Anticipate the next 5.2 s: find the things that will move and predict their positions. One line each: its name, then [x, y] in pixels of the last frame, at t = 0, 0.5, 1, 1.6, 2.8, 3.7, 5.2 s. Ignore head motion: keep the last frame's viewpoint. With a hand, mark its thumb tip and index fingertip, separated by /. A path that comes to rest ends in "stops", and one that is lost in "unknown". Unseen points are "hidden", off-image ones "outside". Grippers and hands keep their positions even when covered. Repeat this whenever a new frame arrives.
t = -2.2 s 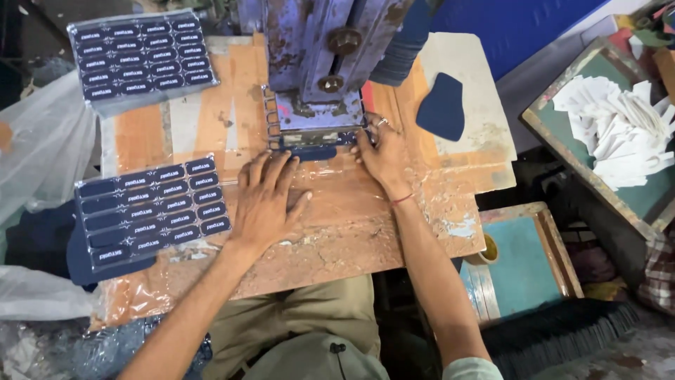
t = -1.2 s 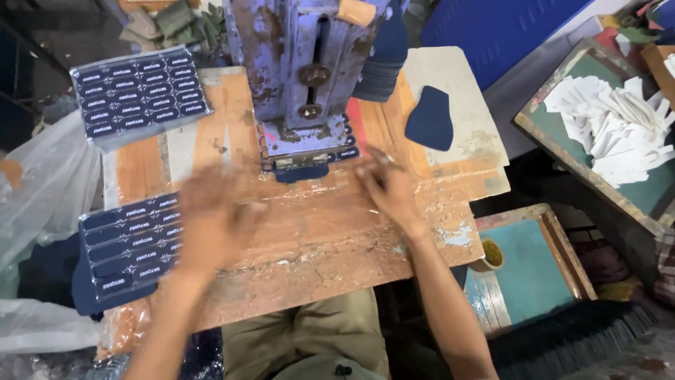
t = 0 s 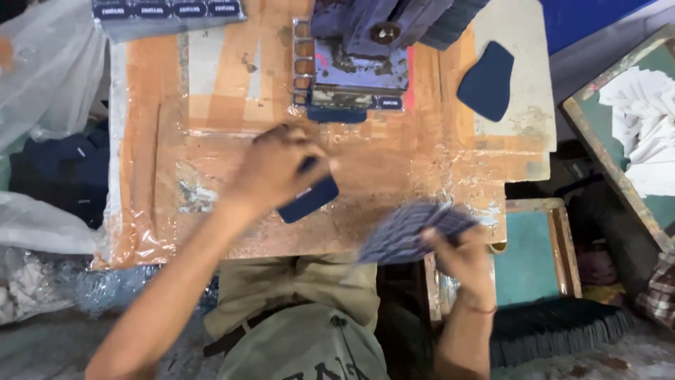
navy label sheet on clear film: [346, 90] [346, 90] [354, 87] [157, 156] [152, 161] [152, 161] [137, 166]
navy label sheet on clear film: [417, 232] [424, 172] [453, 191] [453, 191] [464, 217] [353, 132] [354, 135]
navy fabric piece: [306, 190] [77, 154] hidden hidden hidden hidden hidden
navy fabric piece: [336, 114] [336, 114] [342, 114] [126, 195] [129, 203] [129, 203] [112, 212]
navy fabric piece: [486, 82] [486, 82] [492, 82] [361, 157] [342, 107] [343, 115] [343, 115]
left hand: [334, 170]/[320, 168] [248, 136]/[214, 97] [328, 108]/[309, 72] [138, 208]/[66, 165] [330, 164]/[321, 120] [334, 168]/[316, 123] [132, 154]/[86, 125]
right hand: [421, 234]/[421, 230] [463, 182]/[475, 172] [486, 135]/[509, 103] [392, 204]/[399, 182] [503, 210]/[501, 206] [392, 131]/[402, 110] [405, 196]/[413, 187]

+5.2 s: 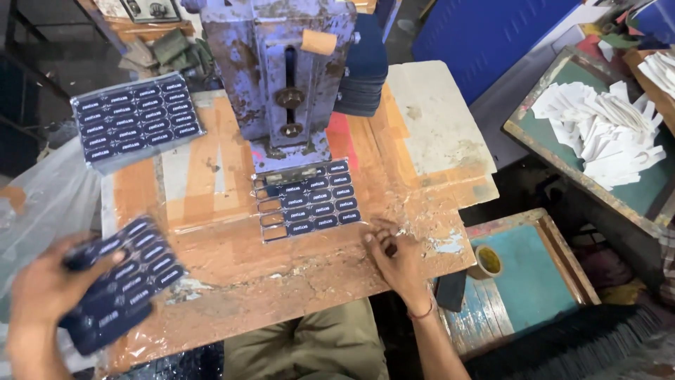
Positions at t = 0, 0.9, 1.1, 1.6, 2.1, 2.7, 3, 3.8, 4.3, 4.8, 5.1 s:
navy label sheet on clear film: [127, 269] outside [398, 251] [390, 203] [392, 202] [387, 198] [387, 198] [387, 198] [385, 191] [420, 211] [420, 211]
navy label sheet on clear film: [306, 201] [306, 201] [306, 201] [306, 201] [291, 211] [276, 283] [274, 275] [318, 249] [314, 250] [166, 253] [171, 250]
navy fabric piece: [105, 317] [270, 261] [250, 247] [32, 295] hidden hidden hidden hidden hidden hidden hidden
navy fabric piece: [287, 190] [287, 190] [287, 190] [287, 190] [243, 165] [234, 239] [237, 221] [40, 308] hidden hidden hidden
left hand: [120, 259]/[80, 243] [267, 224]/[273, 238] [307, 260]/[299, 244] [251, 214]/[212, 184] [261, 207]/[257, 200] [238, 288]/[244, 271] [253, 229]/[248, 225] [19, 305]/[25, 298] [342, 282]/[329, 236] [253, 262]/[227, 221] [361, 127]/[330, 111]
right hand: [367, 239]/[373, 229] [356, 360]/[347, 354] [413, 254]/[409, 247] [421, 213]/[432, 201] [424, 214]/[435, 201] [308, 252]/[313, 238] [288, 247]/[287, 239] [351, 221]/[357, 203] [381, 201]/[390, 184] [408, 136]/[425, 113] [389, 49]/[389, 50]

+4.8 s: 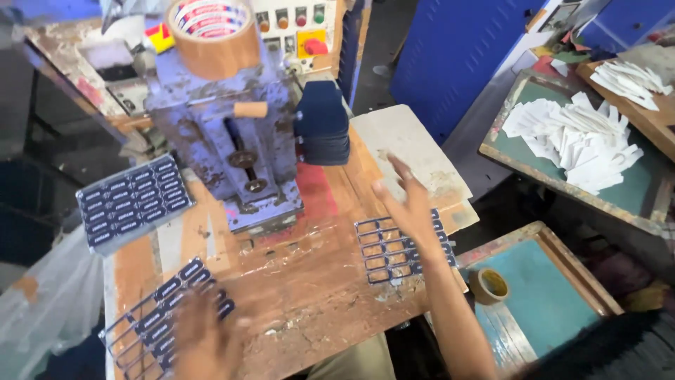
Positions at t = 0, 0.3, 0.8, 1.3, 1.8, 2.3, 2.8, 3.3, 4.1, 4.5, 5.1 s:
navy label sheet on clear film: [401, 246] [401, 246] [401, 246] [401, 246] [401, 246] [401, 246] [422, 250] [284, 278] [272, 261] stops
navy label sheet on clear film: [167, 322] [172, 318] [172, 318] [172, 318] [137, 338] [144, 332] [144, 332] [144, 332] [144, 332] [144, 332] [151, 328]
stack of navy fabric pieces: [322, 125] [324, 127] [347, 141] [382, 153] [390, 155] stops
navy fabric piece: hidden hidden hidden hidden [295, 275] [269, 241] stops
left hand: [249, 320]/[221, 283] [333, 178]/[307, 167] [338, 146]/[325, 149] [358, 265]/[338, 233] [212, 338]/[187, 306] [286, 283]/[267, 250] [284, 283]/[265, 252] [285, 297]/[271, 258] [281, 283]/[265, 252] [281, 284]/[266, 254] [173, 305]/[132, 286]
right hand: [375, 181]/[389, 157] [346, 109]/[352, 106] [360, 137]/[364, 139] [390, 180]/[391, 153] [325, 338]/[323, 299] [293, 273]/[293, 240] [446, 246]/[467, 238] [323, 265]/[327, 264] [313, 247]/[317, 231] [313, 248]/[316, 222] [347, 281]/[345, 264]

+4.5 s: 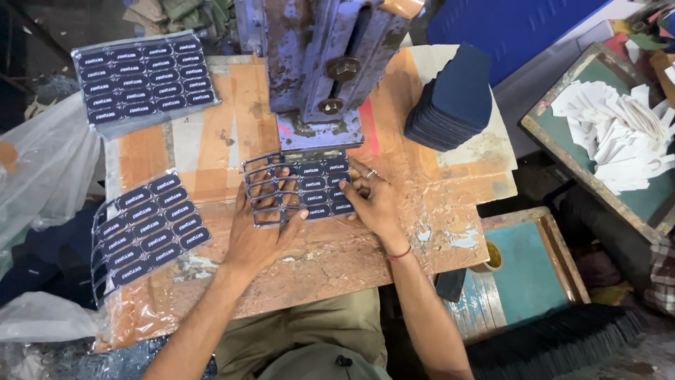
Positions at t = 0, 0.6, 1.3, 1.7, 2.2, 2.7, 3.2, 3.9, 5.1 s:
navy label sheet on clear film: [298, 188] [297, 192] [297, 192] [297, 192] [302, 192] [189, 266] [178, 279] [161, 276] [161, 276]
navy label sheet on clear film: [150, 230] [155, 230] [383, 221] [412, 187] [412, 187] [440, 211] [440, 211] [440, 211] [327, 170]
navy fabric piece: [311, 165] [311, 165] [311, 165] [311, 165] [309, 162] [168, 201] [162, 206] [143, 207] [143, 207]
navy fabric piece: hidden hidden hidden hidden hidden hidden [486, 91] [315, 174] [319, 172]
left hand: [303, 215]/[291, 179] [182, 211]/[137, 180] [262, 251]/[239, 218] [250, 253]/[228, 219] [310, 168]/[281, 130] [177, 246]/[163, 249] [170, 254]/[157, 257] [310, 213]/[297, 176] [313, 217]/[278, 163]
right hand: [342, 184]/[348, 157] [371, 226]/[371, 208] [395, 225]/[399, 209] [434, 200]/[446, 187] [437, 195]/[448, 183] [473, 179]/[513, 151] [487, 144]/[489, 135] [326, 207]/[328, 176] [363, 172]/[365, 155]

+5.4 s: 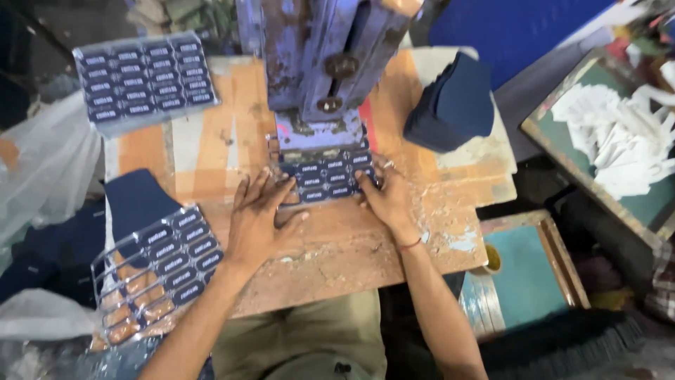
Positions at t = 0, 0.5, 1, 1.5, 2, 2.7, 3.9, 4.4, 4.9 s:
navy label sheet on clear film: [156, 274] [156, 274] [156, 274] [125, 300] [284, 264] [377, 219] [429, 234] stops
navy label sheet on clear film: [320, 169] [321, 175] [322, 178] [316, 183] [316, 183] [316, 183] [158, 256] [142, 259] [142, 259]
navy fabric piece: [140, 205] [140, 205] [140, 205] [71, 251] [263, 191] [71, 268] hidden hidden hidden
navy fabric piece: [316, 164] [316, 164] [316, 164] [316, 164] [316, 164] [316, 164] [109, 213] stops
navy fabric piece: hidden hidden hidden hidden hidden hidden [341, 209] [310, 173] [309, 174]
left hand: [304, 218]/[291, 181] [305, 221]/[291, 185] [305, 223]/[291, 186] [118, 277]/[93, 270] [280, 208]/[277, 206] [200, 219]/[187, 205] [124, 263]/[88, 262] [304, 219]/[295, 182] [304, 215]/[294, 184]
right hand: [358, 175]/[362, 157] [358, 178]/[362, 159] [358, 180]/[361, 161] [375, 236]/[376, 222] [310, 227]/[313, 222] [424, 215]/[429, 204] [378, 258]/[375, 235] [323, 212]/[327, 183] [321, 226]/[324, 195]

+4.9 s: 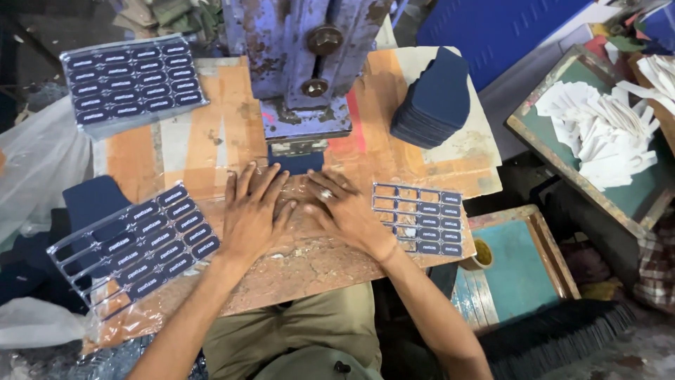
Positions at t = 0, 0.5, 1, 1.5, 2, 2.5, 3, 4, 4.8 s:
navy label sheet on clear film: [418, 220] [420, 239] [286, 171] [284, 174] [284, 170] [280, 173] [280, 173] [280, 173] [170, 256]
navy label sheet on clear film: [135, 251] [135, 251] [135, 251] [135, 251] [135, 251] [131, 273] [272, 251] [372, 216] [415, 225]
navy fabric piece: [99, 207] [99, 207] [99, 207] [99, 207] [99, 207] [51, 244] [250, 208] hidden hidden
navy fabric piece: [297, 163] [294, 163] [295, 165] [295, 165] [295, 165] [295, 165] [295, 165] [295, 165] [153, 190]
left hand: [294, 205]/[284, 174] [293, 209]/[279, 176] [294, 211]/[277, 172] [280, 201]/[277, 174] [281, 211]/[274, 180] [94, 271]/[76, 271] [250, 204]/[233, 182] [225, 194]/[181, 155] [168, 239]/[153, 242]
right hand: [311, 214]/[313, 184] [439, 229]/[440, 226] [325, 174]/[337, 141] [322, 177]/[336, 145] [325, 179]/[332, 162] [345, 243]/[349, 218] [305, 214]/[298, 204] [413, 198]/[421, 182] [440, 122]/[447, 109]

